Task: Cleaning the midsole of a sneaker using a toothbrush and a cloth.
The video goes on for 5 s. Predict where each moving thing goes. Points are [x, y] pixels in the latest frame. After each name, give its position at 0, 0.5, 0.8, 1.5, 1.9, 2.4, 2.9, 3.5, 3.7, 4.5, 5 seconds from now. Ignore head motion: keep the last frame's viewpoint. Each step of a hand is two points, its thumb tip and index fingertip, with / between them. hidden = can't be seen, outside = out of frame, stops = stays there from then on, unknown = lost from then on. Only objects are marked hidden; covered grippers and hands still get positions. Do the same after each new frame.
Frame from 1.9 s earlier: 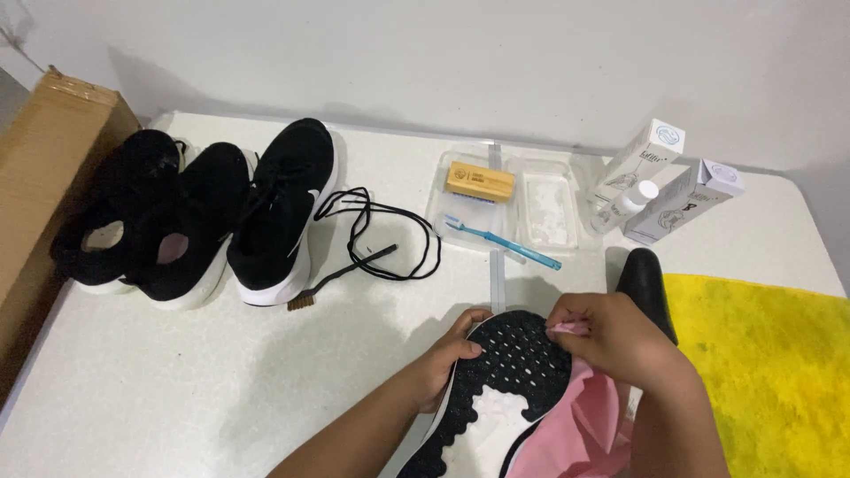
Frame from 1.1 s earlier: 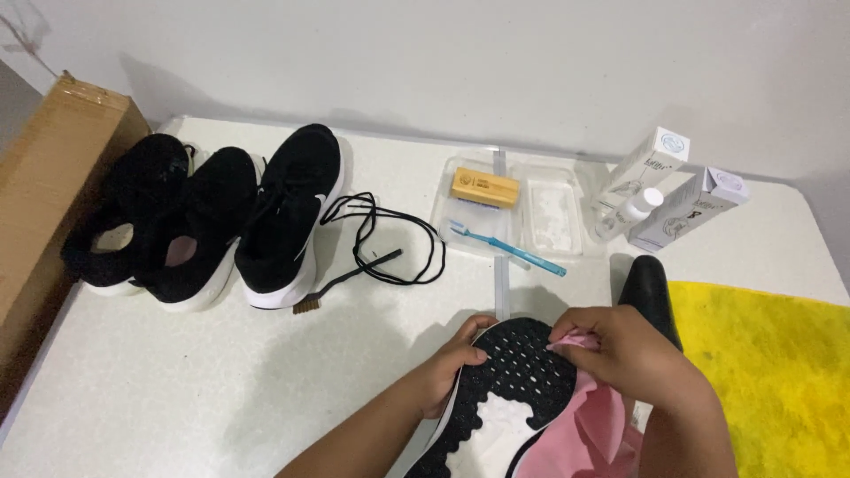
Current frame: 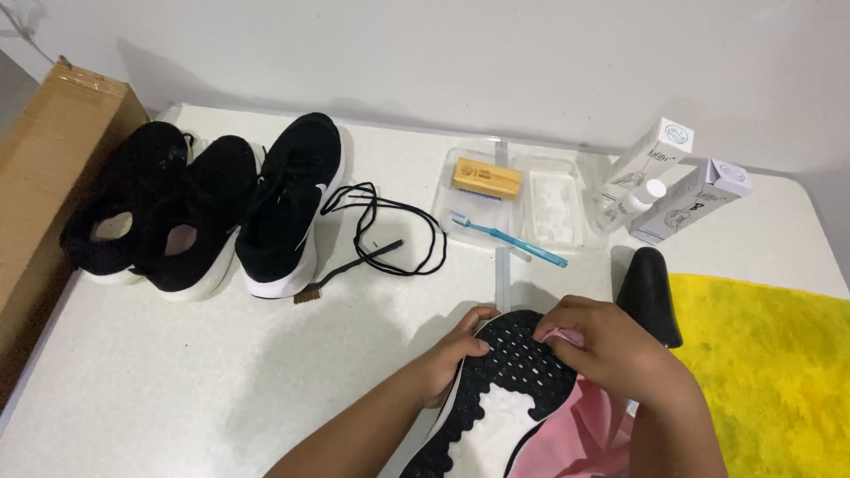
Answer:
black sneaker with black and white sole: [497, 404] [498, 404] [498, 404] [500, 393] [504, 386] [505, 386] [508, 381] [510, 380] [510, 380] [496, 415] [497, 415]
pink cloth: [584, 430] [585, 430] [584, 430] [585, 417] [591, 409] [592, 409] [590, 404] [592, 403] [590, 401] [579, 436] [579, 433]
right hand: [553, 341]/[534, 339] [541, 338]/[533, 344] [546, 346]/[533, 342] [547, 341]/[535, 342] [544, 340]/[532, 339] [539, 342]/[535, 346] [544, 342]/[540, 339] [549, 343]/[538, 343] [552, 345]/[541, 344] [550, 339]/[555, 343] [544, 338]/[551, 334]

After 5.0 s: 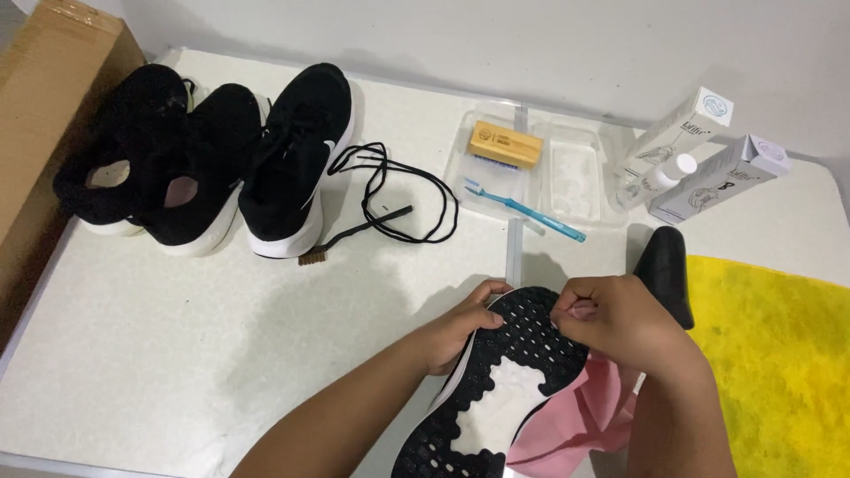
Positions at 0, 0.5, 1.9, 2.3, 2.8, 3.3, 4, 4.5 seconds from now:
black sneaker with black and white sole: [501, 392] [499, 391] [558, 377] [558, 378] [594, 376] [606, 369] [601, 370] [596, 361]
pink cloth: [584, 414] [586, 413] [621, 391] [647, 397] [611, 401] [605, 405] [599, 417] [590, 428]
left hand: [497, 321]/[512, 295] [494, 319]/[512, 293] [536, 355]/[568, 270] [538, 349]/[572, 272] [572, 385]/[602, 297] [585, 391]/[606, 301] [581, 392]/[603, 303] [578, 380]/[592, 290]
right hand: [554, 318]/[561, 315] [567, 292]/[562, 295] [622, 339]/[623, 329] [676, 395]/[693, 383] [630, 379]/[624, 362] [623, 377]/[623, 378] [612, 378]/[614, 383] [608, 380]/[606, 403]

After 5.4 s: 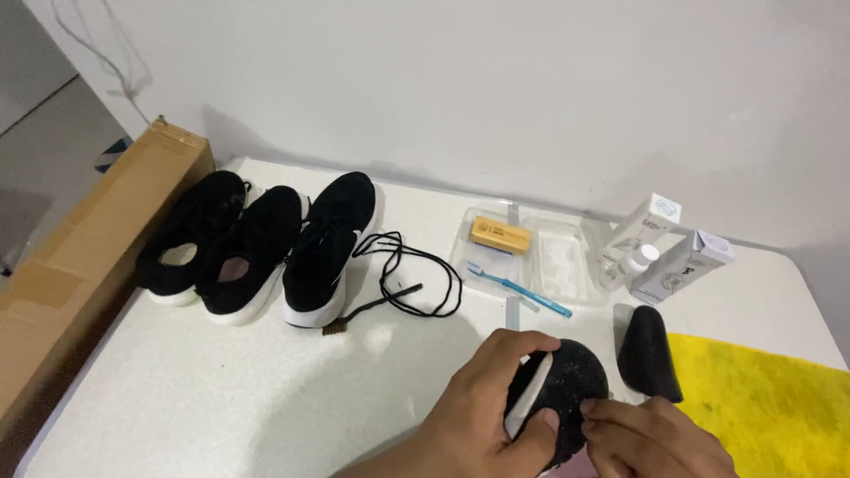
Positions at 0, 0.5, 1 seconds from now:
pink cloth: [575, 467] [579, 458] [588, 456]
left hand: [547, 417]/[557, 347] [531, 400]/[541, 338] [528, 404]/[542, 343]
right hand: [590, 436]/[586, 437] [612, 448]/[590, 435] [604, 422]/[588, 413]

